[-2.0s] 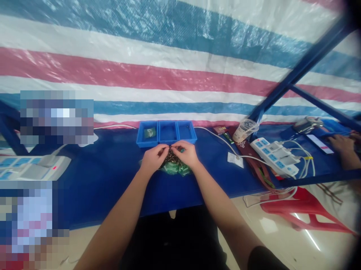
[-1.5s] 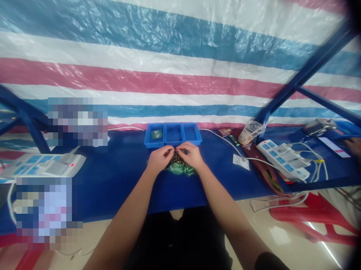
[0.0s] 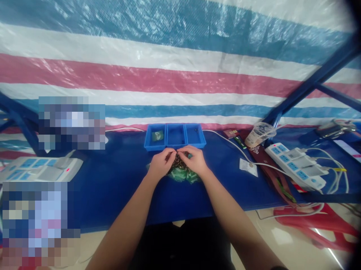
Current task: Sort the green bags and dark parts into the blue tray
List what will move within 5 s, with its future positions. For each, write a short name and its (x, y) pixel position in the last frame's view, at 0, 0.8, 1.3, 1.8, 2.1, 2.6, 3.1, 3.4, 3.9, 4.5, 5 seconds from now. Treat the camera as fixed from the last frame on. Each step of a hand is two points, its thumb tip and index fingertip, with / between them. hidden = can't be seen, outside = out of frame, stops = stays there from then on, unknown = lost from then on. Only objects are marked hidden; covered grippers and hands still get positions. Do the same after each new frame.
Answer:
small dark part: hidden hidden hidden hidden hidden hidden hidden hidden (182, 160) (179, 151) (178, 150)
right hand: (180, 154)/(177, 153) (180, 154)/(177, 152) (181, 150)/(180, 146) (186, 155)/(183, 153) (187, 162)/(181, 158) (186, 161)/(183, 160) (187, 160)/(183, 160) (186, 161)/(182, 162) (185, 159)/(183, 160) (181, 151)/(180, 150) (179, 153)/(179, 150)

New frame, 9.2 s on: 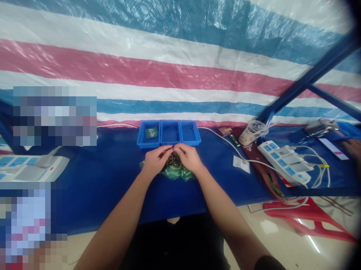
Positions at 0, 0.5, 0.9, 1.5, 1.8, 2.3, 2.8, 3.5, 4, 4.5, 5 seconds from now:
small dark part: (172, 147) (172, 147) (172, 147) (171, 147) (172, 147) (179, 143) (189, 139) hidden hidden hidden hidden
small dark part: hidden hidden hidden hidden hidden hidden hidden (178, 158) (178, 148) (174, 149) (174, 148)
right hand: (176, 149)/(172, 152) (175, 150)/(173, 147) (176, 150)/(172, 150) (175, 150)/(173, 147) (176, 150)/(172, 150) (183, 143)/(181, 145) (191, 140)/(190, 141) (182, 161)/(178, 159) (181, 150)/(180, 149) (176, 151)/(176, 150) (177, 150)/(176, 148)

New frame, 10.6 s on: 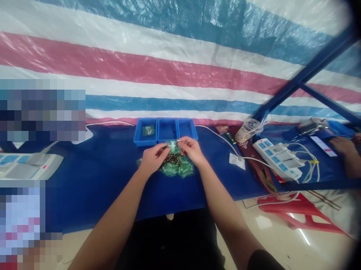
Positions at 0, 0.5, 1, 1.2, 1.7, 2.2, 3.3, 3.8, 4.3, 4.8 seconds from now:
left hand: (168, 151)/(168, 146) (165, 148)/(165, 150) (165, 147)/(163, 152) (164, 146)/(165, 144) (165, 148)/(163, 142) (165, 147)/(161, 138) (164, 147)/(163, 144) (169, 151)/(168, 147) (165, 146)/(163, 147) (164, 146)/(162, 142)

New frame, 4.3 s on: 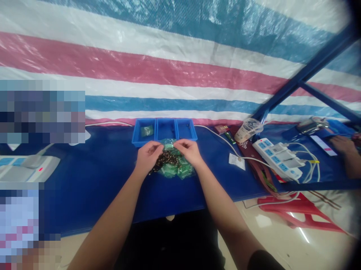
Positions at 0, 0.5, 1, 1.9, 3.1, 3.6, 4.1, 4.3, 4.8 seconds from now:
small green plastic bag: (168, 145) (168, 143) (168, 144) (147, 133) stops
left hand: (163, 147)/(162, 148) (163, 147)/(161, 142) (163, 147)/(163, 145) (145, 144)/(147, 139) (168, 152)/(168, 148) (166, 150)/(165, 146) stops
right hand: (174, 145)/(175, 145) (174, 146)/(175, 143) (175, 145)/(175, 143) (191, 155)/(190, 154) (172, 151)/(172, 150) (173, 149)/(172, 147) stops

